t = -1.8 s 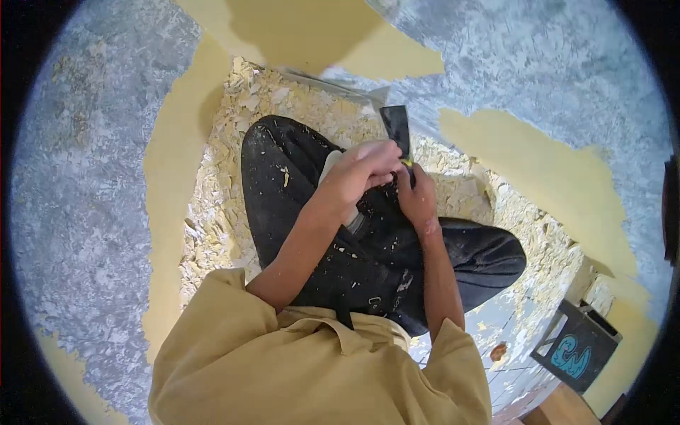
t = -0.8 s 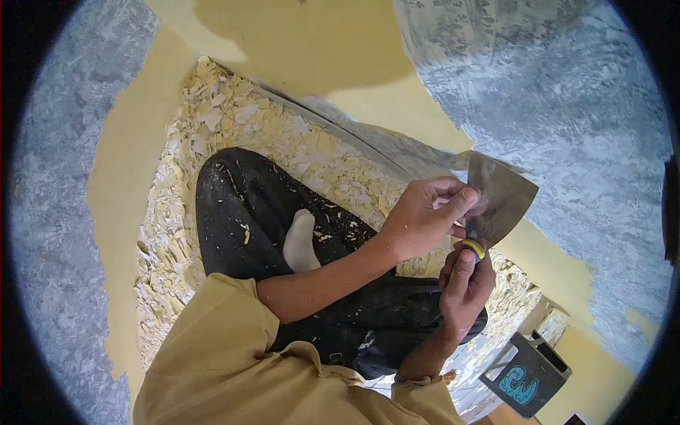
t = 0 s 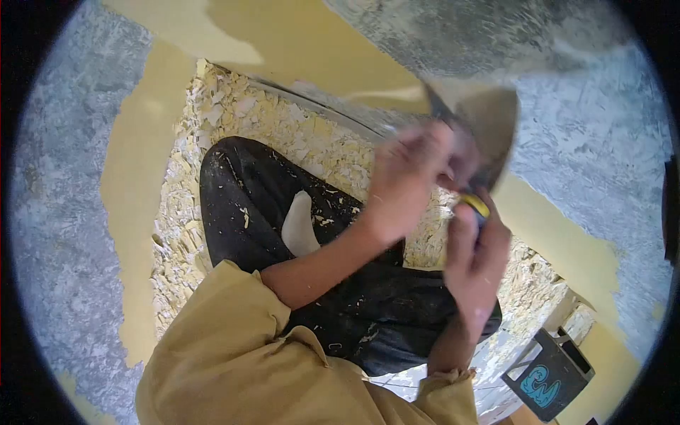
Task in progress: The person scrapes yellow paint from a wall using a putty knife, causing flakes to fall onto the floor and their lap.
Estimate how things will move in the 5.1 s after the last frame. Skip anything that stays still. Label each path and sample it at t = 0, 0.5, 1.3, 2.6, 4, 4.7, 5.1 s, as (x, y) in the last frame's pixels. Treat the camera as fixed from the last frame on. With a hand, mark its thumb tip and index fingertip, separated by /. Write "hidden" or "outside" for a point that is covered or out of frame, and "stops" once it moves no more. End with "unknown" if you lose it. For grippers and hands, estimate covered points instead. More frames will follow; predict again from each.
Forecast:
putty knife with black and yellow handle: (480, 178) (470, 182) (480, 194) (456, 209) (427, 160) (420, 137) (393, 106)
left hand: (429, 111)/(449, 135) (437, 129)/(448, 149) (454, 139)/(467, 159) (455, 163)/(455, 177) (397, 100)/(409, 133) (380, 72)/(411, 111) (327, 41)/(366, 68)
right hand: (453, 197)/(458, 196) (445, 211)/(440, 210) (461, 219)/(456, 226) (441, 228)/(428, 216) (409, 206)/(408, 195) (397, 178)/(404, 186) (384, 151)/(394, 151)

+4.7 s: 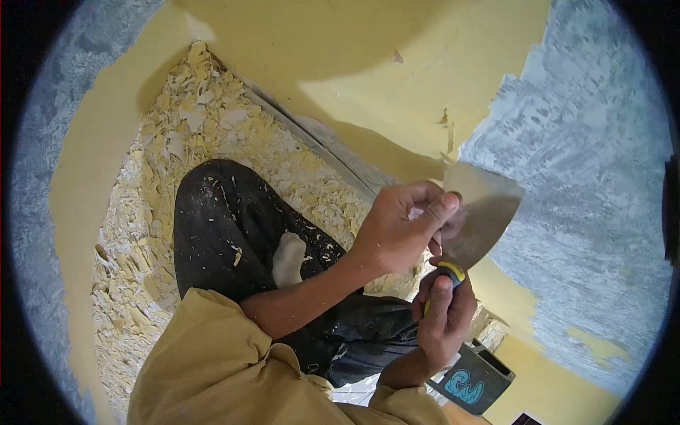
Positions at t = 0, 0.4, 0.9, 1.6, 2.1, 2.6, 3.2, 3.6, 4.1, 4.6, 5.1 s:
putty knife with black and yellow handle: (463, 246) (457, 225) (442, 232) (449, 242) (452, 231) (436, 206) (445, 239) (453, 253) (455, 246) stops
left hand: (457, 198)/(454, 220) (446, 168)/(449, 190) (435, 171)/(434, 196) (442, 187)/(430, 228) (442, 173)/(432, 215) (418, 132)/(422, 182) (447, 191)/(470, 237) (456, 205)/(477, 245) (460, 190)/(471, 241) (469, 183)/(493, 230) (468, 183)/(488, 232)
right hand: (448, 272)/(431, 265) (437, 249)/(428, 238) (419, 261)/(400, 244) (428, 266)/(400, 268) (432, 255)/(409, 249) (409, 240)/(378, 243) (421, 273)/(401, 269) (426, 287)/(426, 274) (434, 279)/(448, 260) (438, 277)/(424, 266) (435, 278)/(420, 269)

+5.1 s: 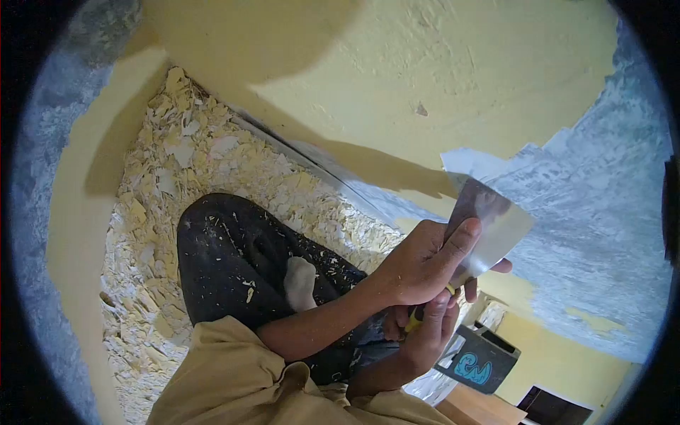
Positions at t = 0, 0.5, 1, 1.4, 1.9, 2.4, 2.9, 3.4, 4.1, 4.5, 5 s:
putty knife with black and yellow handle: (464, 265) (475, 260) (473, 268) (476, 266) (480, 267) (479, 266) (485, 275) (463, 263) (456, 263) (459, 265) (466, 249)
left hand: (478, 218)/(491, 251) (487, 206)/(499, 252) (491, 213)/(501, 253) (496, 205)/(503, 250) (504, 214)/(506, 258) (501, 209)/(510, 254) (505, 213)/(510, 263) (473, 211)/(487, 242) (466, 210)/(481, 250) (465, 211)/(480, 249) (472, 181)/(494, 228)
right hand: (447, 294)/(432, 285) (445, 291)/(447, 268) (441, 295)/(423, 296) (453, 285)/(424, 282) (447, 294)/(428, 292) (450, 293)/(449, 282) (456, 297)/(426, 306) (441, 288)/(416, 295) (438, 287)/(409, 296) (439, 290)/(412, 301) (436, 273)/(413, 291)

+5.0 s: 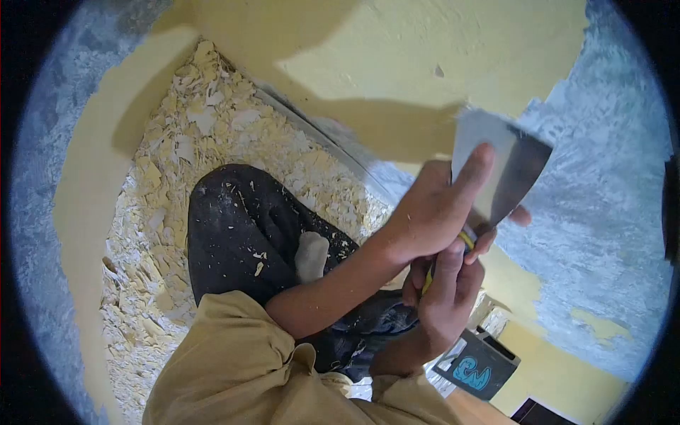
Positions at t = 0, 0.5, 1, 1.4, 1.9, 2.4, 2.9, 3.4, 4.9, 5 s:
putty knife with black and yellow handle: (480, 212) (469, 231) (474, 190) (466, 233) (468, 231) (463, 221) (472, 238) (469, 245) (469, 196) (459, 193)
left hand: (485, 141)/(507, 194) (481, 176)/(492, 215) (475, 105)/(499, 172) (476, 180)/(489, 221) (479, 173)/(491, 215) (471, 161)/(489, 205) (479, 189)/(493, 230) (471, 194)/(493, 231) (469, 142)/(497, 180) (468, 131)/(494, 175)
right hand: (451, 238)/(427, 258) (450, 254)/(424, 268) (436, 221)/(421, 235) (446, 257)/(421, 268) (444, 252)/(423, 262) (438, 245)/(412, 255) (452, 264)/(429, 272) (451, 266)/(430, 277) (426, 240)/(435, 239) (418, 228)/(420, 232)

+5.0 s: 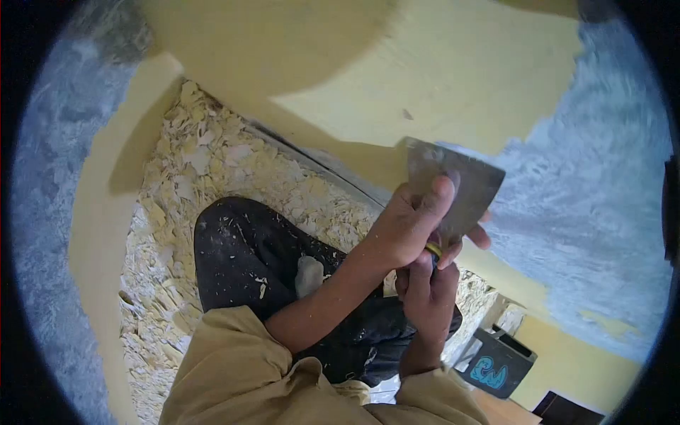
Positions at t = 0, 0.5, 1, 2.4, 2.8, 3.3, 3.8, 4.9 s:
putty knife with black and yellow handle: (444, 223) (459, 261) (460, 258) (458, 264) (462, 260) (462, 256) (456, 247) (453, 261)
left hand: (443, 169)/(478, 205) (465, 223)/(482, 248) (465, 221)/(481, 239) (453, 221)/(481, 244) (456, 215)/(486, 231) (454, 210)/(490, 233) (447, 203)/(479, 223) (452, 218)/(476, 234)
right hand: (409, 255)/(412, 258) (443, 281)/(425, 296) (436, 284)/(427, 289) (442, 284)/(429, 286) (443, 285)/(444, 277) (440, 279)/(433, 285) (435, 269)/(436, 266) (440, 284)/(431, 282)

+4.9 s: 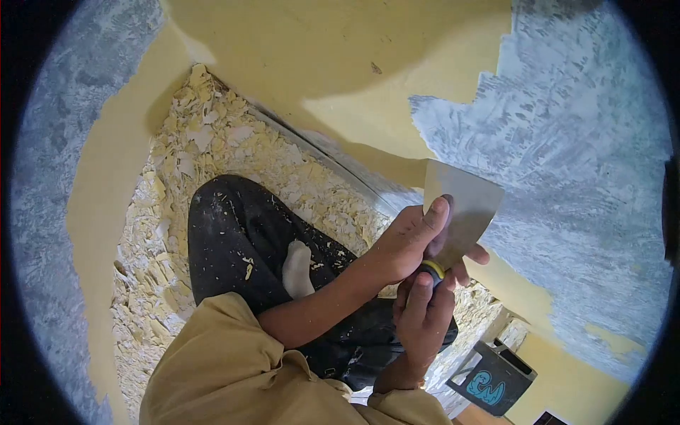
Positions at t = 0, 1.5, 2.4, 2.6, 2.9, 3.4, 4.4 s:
putty knife with black and yellow handle: (444, 249) (442, 247) (444, 252) (444, 250) (438, 232) (448, 253) (418, 217)
left hand: (441, 196)/(471, 220) (431, 191)/(452, 220) (437, 202)/(434, 243) (434, 199)/(432, 241) (416, 171)/(426, 210) (433, 204)/(448, 235) (395, 160)/(406, 206)
right hand: (429, 275)/(421, 274) (422, 275)/(405, 277) (425, 277)/(407, 291) (423, 273)/(402, 290) (407, 258)/(404, 257) (424, 278)/(411, 286) (392, 248)/(388, 244)

